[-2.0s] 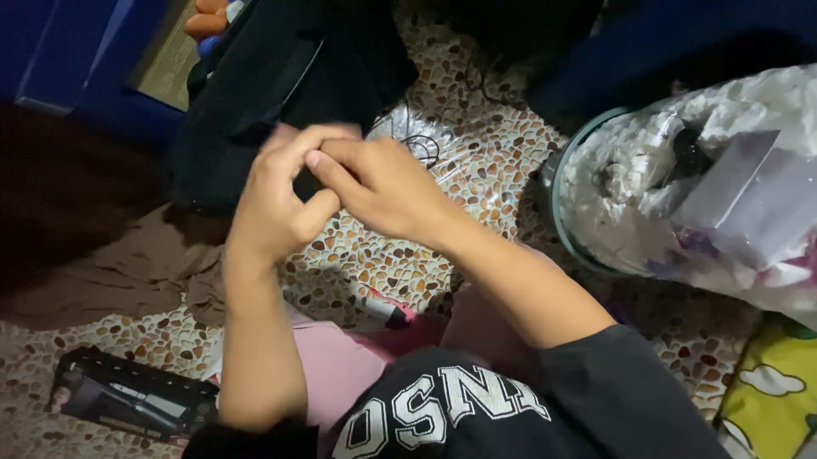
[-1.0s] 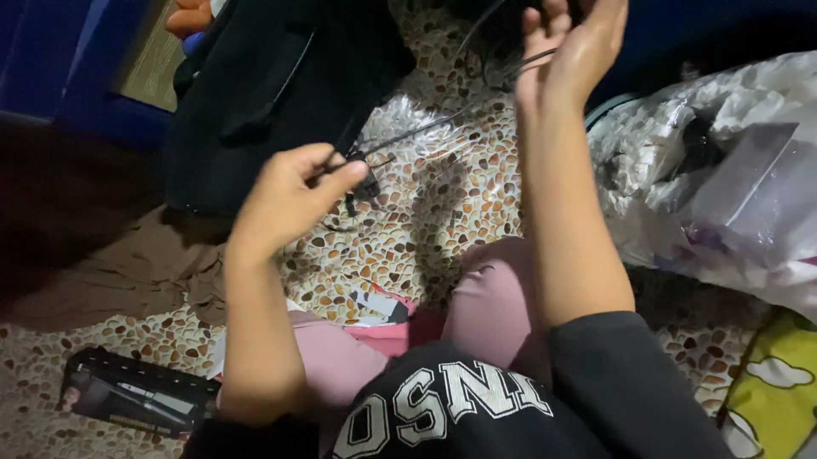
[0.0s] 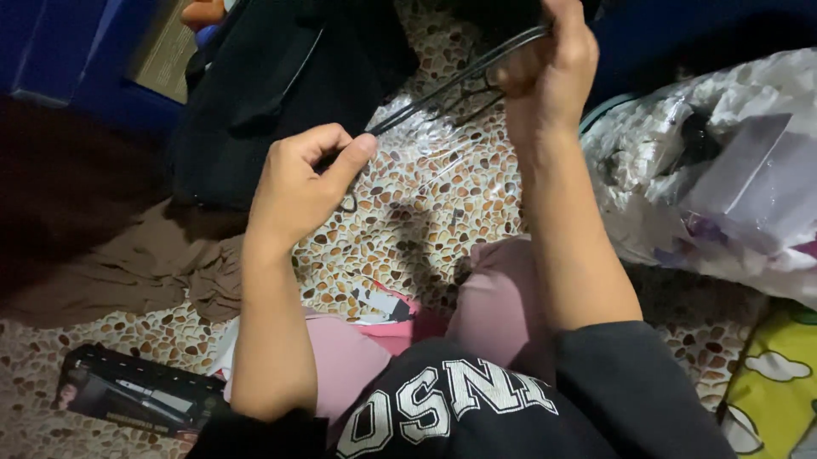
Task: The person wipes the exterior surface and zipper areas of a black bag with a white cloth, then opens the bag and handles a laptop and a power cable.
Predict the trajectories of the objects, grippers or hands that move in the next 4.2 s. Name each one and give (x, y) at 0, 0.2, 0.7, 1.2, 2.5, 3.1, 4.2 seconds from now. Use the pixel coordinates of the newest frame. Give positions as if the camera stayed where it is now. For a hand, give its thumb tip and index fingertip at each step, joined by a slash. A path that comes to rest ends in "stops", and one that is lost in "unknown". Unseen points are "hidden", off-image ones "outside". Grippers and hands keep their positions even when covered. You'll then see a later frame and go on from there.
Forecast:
black power cable with adapter: (444, 92) (477, 112) (423, 154) (378, 183) (389, 181) (367, 167) (387, 149)
left hand: (363, 139)/(353, 166) (383, 158)/(351, 166) (355, 187)/(354, 179) (356, 193)/(339, 180) (385, 200)/(380, 173) (365, 177)/(358, 166) (392, 160)/(384, 163)
right hand: (567, 4)/(559, 44) (667, 13)/(653, 47) (491, 134)/(492, 93) (392, 203)/(402, 210) (413, 188)/(435, 189) (402, 156)/(392, 147) (391, 178)/(393, 161)

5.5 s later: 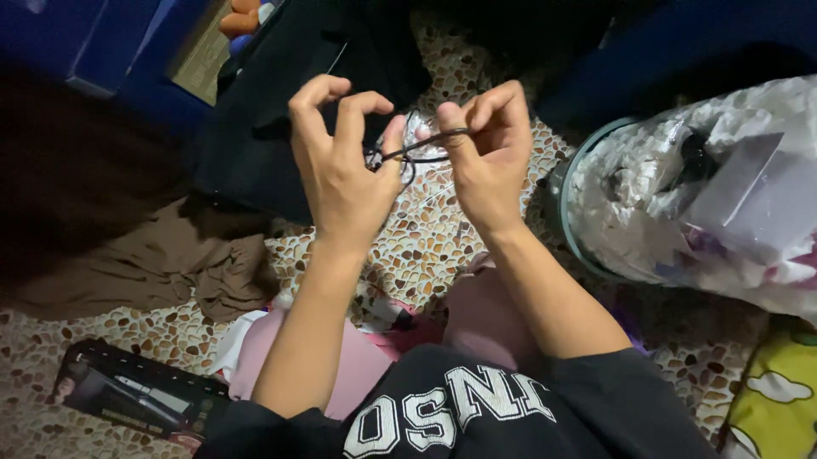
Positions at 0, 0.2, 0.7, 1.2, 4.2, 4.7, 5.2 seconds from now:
black power cable with adapter: (408, 150) (420, 156) (413, 142) (405, 134) (314, 287) (351, 199) (406, 141)
left hand: (399, 125)/(379, 107) (398, 126)/(384, 117) (378, 119)/(363, 114) (342, 100)/(324, 96) outside/(67, 152) unknown
right hand: (444, 110)/(474, 119) (475, 83)/(505, 105) (587, 33)/(560, 75) (627, 12)/(614, 64) (557, 84)/(588, 59) (357, 198)/(348, 190) (447, 142)/(474, 149)

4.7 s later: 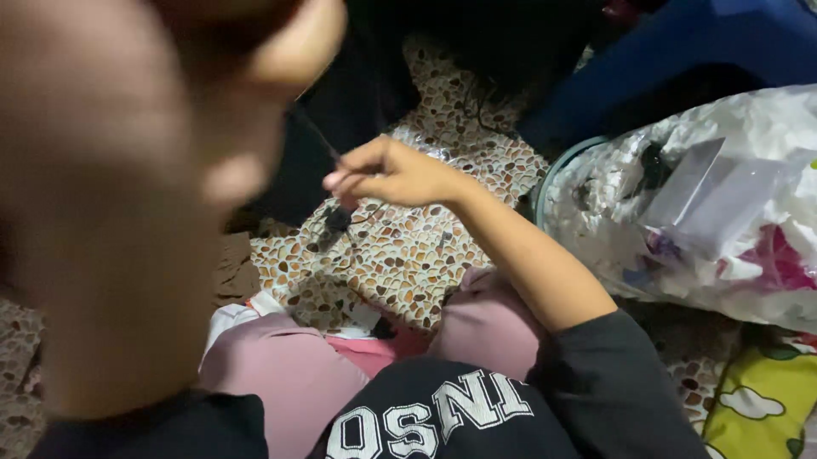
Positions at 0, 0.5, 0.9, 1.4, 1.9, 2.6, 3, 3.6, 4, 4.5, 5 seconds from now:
black power cable with adapter: (337, 191) (392, 141) (443, 140) (488, 120) (403, 147) (498, 89) (485, 109) (476, 129) (431, 163) (449, 131) (448, 155)
right hand: (343, 189)/(335, 183) (431, 143)/(457, 150) (484, 102)/(490, 121) (729, 23)/(706, 6) (444, 148)/(437, 80) (531, 92)/(539, 102) (525, 115)/(534, 128) (457, 127)/(477, 126) (436, 168)/(423, 143) (481, 86)/(471, 98) (512, 74)/(478, 107)

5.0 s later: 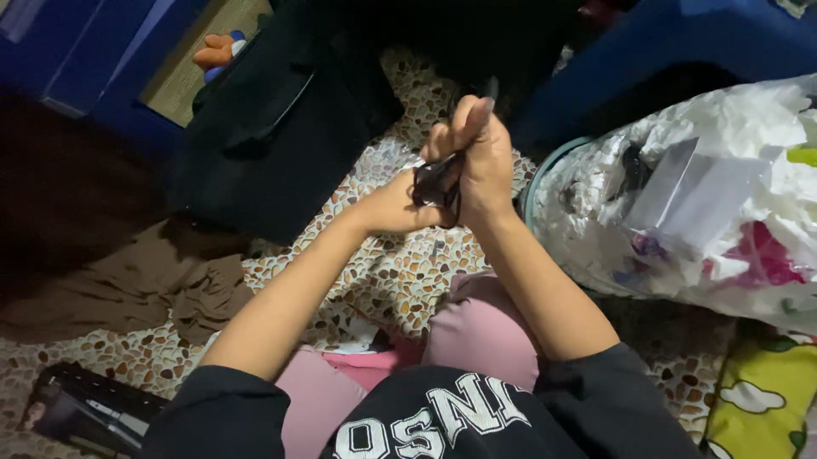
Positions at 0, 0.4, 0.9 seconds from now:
black power cable with adapter: (437, 181) (390, 195) (412, 174)
left hand: (450, 217)/(456, 193) (436, 196)/(423, 190) (397, 182)/(392, 167)
right hand: (494, 105)/(463, 135) (435, 207)/(397, 121) (420, 182)/(402, 155)

